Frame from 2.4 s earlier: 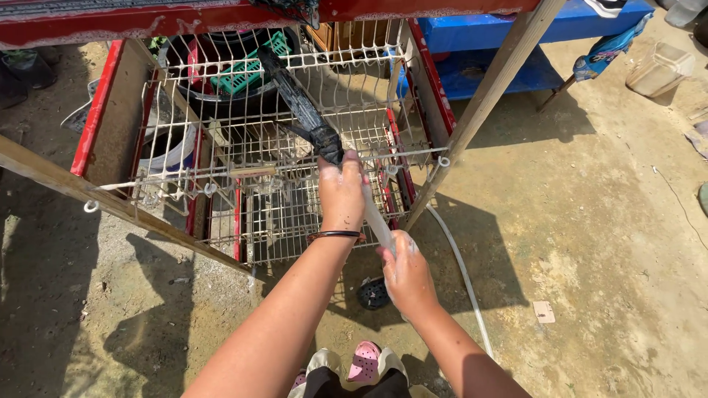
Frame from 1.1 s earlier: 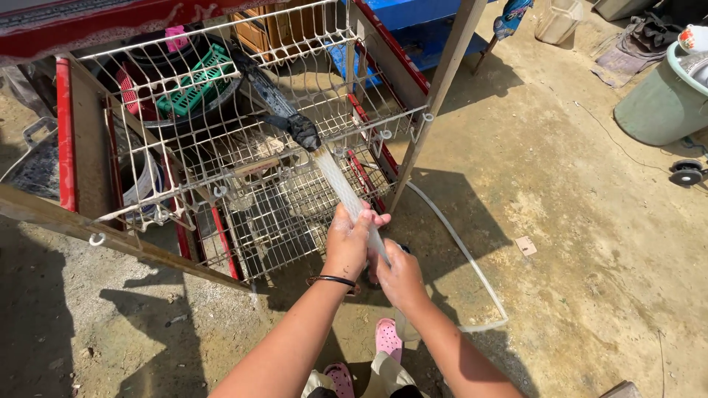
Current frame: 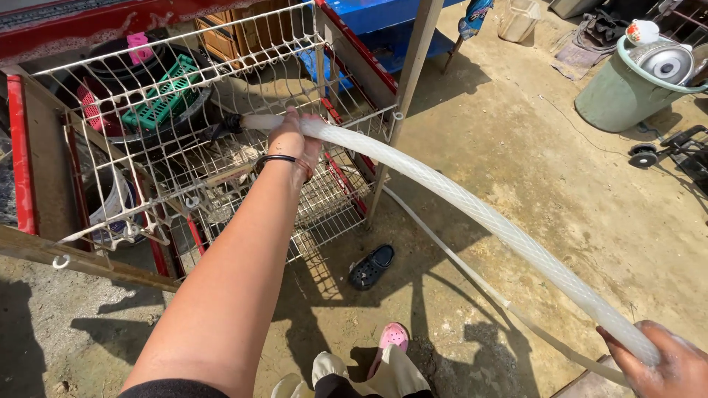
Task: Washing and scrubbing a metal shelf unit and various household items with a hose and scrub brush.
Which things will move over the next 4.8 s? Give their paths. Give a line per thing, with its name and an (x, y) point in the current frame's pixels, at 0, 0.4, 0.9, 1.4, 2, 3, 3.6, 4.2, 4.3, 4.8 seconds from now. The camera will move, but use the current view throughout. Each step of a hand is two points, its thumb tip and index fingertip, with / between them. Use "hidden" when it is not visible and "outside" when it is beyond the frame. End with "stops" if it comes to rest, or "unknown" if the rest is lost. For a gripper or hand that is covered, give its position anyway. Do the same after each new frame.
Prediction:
translucent white hose with black taped nozzle: (431, 182) (452, 175) (438, 160) (417, 205) (474, 351) (539, 233) (546, 242) (541, 242) (549, 242) (512, 289)
left hand: (290, 109)/(298, 112) (368, 120)/(374, 129) (533, 275)/(530, 297) (584, 267)/(576, 304) (458, 316)/(463, 337) (477, 215)/(482, 230) (486, 195)/(491, 199) (487, 203)/(493, 207) (489, 196)/(495, 206) (380, 194)/(362, 189)
right hand: (610, 345)/(626, 342) (534, 273)/(554, 273) (475, 203)/(460, 194) (507, 323)/(496, 330) (574, 291)/(564, 289) (538, 244)/(534, 229) (581, 262)/(566, 248) (578, 263)/(568, 260) (582, 254)/(576, 246) (579, 231)/(576, 233)

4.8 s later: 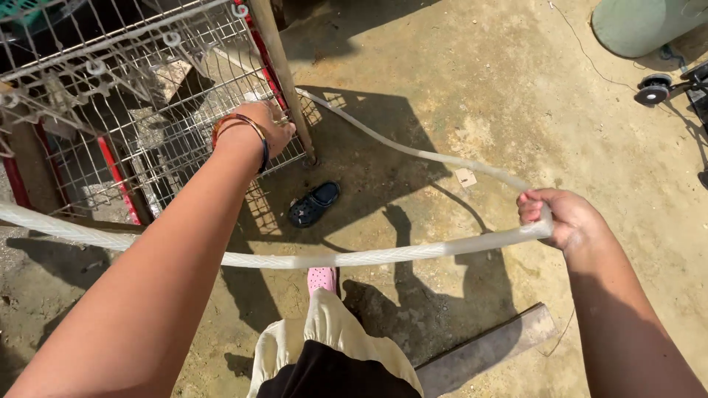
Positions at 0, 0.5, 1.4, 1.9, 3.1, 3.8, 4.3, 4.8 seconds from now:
translucent white hose with black taped nozzle: (442, 248) (295, 230) (88, 145) (2, 71) outside outside outside outside
left hand: (291, 128)/(276, 119) (23, 135)/(6, 150) (91, 174)/(72, 155) outside/(25, 64) outside outside outside outside
right hand: (530, 193)/(527, 195) (534, 172)/(529, 179) (21, 97)/(67, 96) outside/(14, 56) outside outside unknown

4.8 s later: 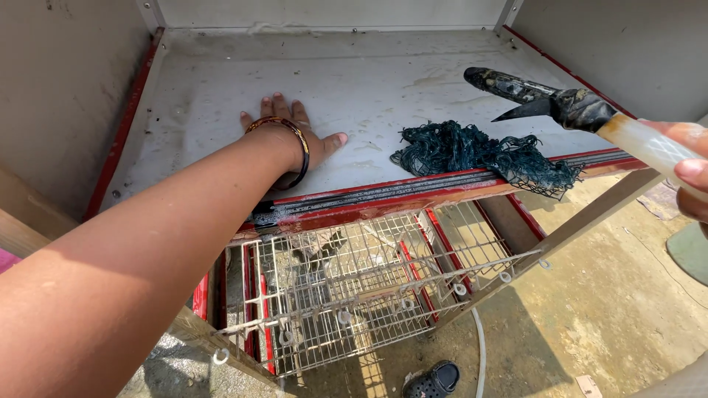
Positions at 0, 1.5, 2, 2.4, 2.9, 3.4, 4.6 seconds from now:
translucent white hose with black taped nozzle: (642, 142) hidden hidden hidden (381, 92) (351, 82) (352, 113)
left hand: (343, 138)/(298, 102) (392, 125)/(358, 103) (315, 110)/(281, 80) (245, 69)/(206, 39) (231, 29)/outside (193, 8)/outside (196, 30)/outside

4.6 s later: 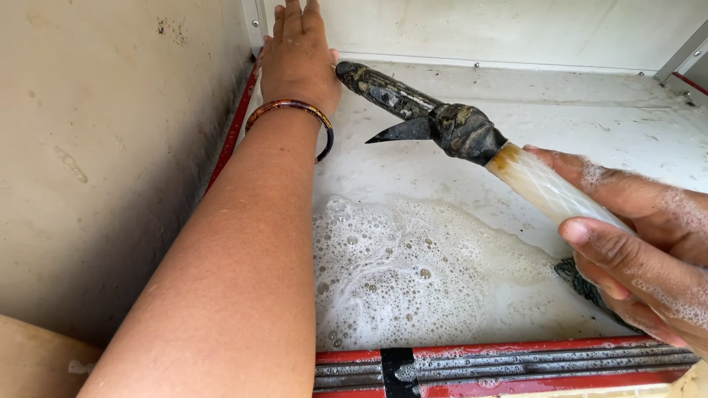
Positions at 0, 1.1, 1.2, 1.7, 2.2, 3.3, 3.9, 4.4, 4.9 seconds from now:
translucent white hose with black taped nozzle: (531, 182) (600, 212) (616, 206) (698, 212) outside outside hidden hidden outside
left hand: (329, 55)/outside (297, 82)/(299, 30) (299, 81)/(300, 33) (357, 96)/(356, 47) (374, 108)/(374, 60) (408, 124)/(401, 76) (556, 240)/(549, 185) (480, 227)/(444, 173) (532, 293)/(458, 248)
right hand: (567, 224)/(540, 183) (638, 257)/(601, 212) (641, 245)/(613, 208) outside outside outside unknown

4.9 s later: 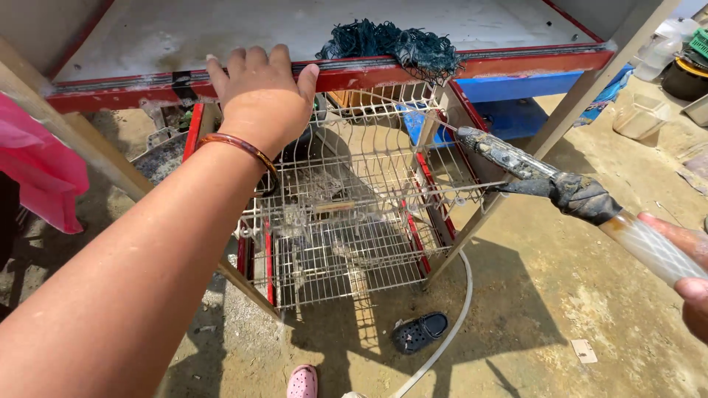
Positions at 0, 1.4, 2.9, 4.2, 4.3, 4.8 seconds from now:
translucent white hose with black taped nozzle: (647, 245) (572, 355) outside outside outside (586, 2)
left hand: (309, 82)/(277, 73) (360, 243)/(347, 213) (560, 79)/(530, 75) (503, 122)/(480, 132) (496, 115)/(476, 126) (472, 124)/(453, 138)
right hand: (667, 285)/(657, 249) (588, 394)/(580, 360) outside outside outside (602, 1)/(574, 4)

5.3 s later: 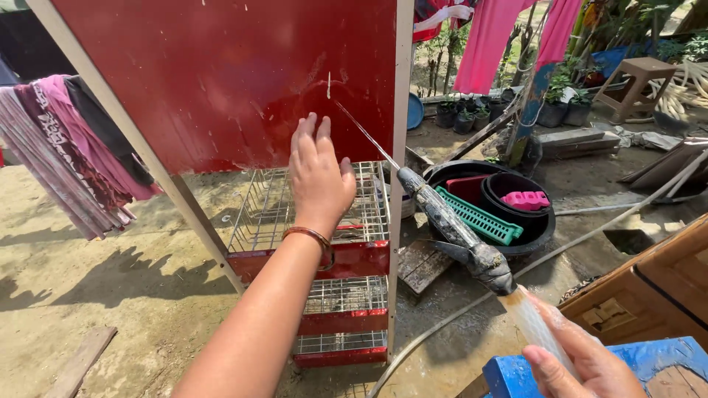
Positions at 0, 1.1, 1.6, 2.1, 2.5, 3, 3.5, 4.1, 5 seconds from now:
translucent white hose with black taped nozzle: (531, 321) (561, 290) (522, 302) (495, 239) (500, 210) (491, 193) (488, 161) (497, 169) (492, 323)
left hand: (344, 161)/(322, 122) (424, 128)/(427, 70) (397, 157)/(391, 119) (353, 86)/(364, 40) (358, 114)/(371, 56) (360, 108)/(366, 65) (359, 114)/(368, 71) (368, 110)/(378, 83) (368, 269)/(382, 238)
right hand: (533, 347)/(535, 303) (553, 309)/(560, 274) (526, 307)/(522, 281) (495, 253)/(493, 231) (494, 221)/(494, 202) (485, 198)/(486, 182) (485, 167)/(484, 152) (505, 177)/(491, 161) (487, 336)/(479, 305)

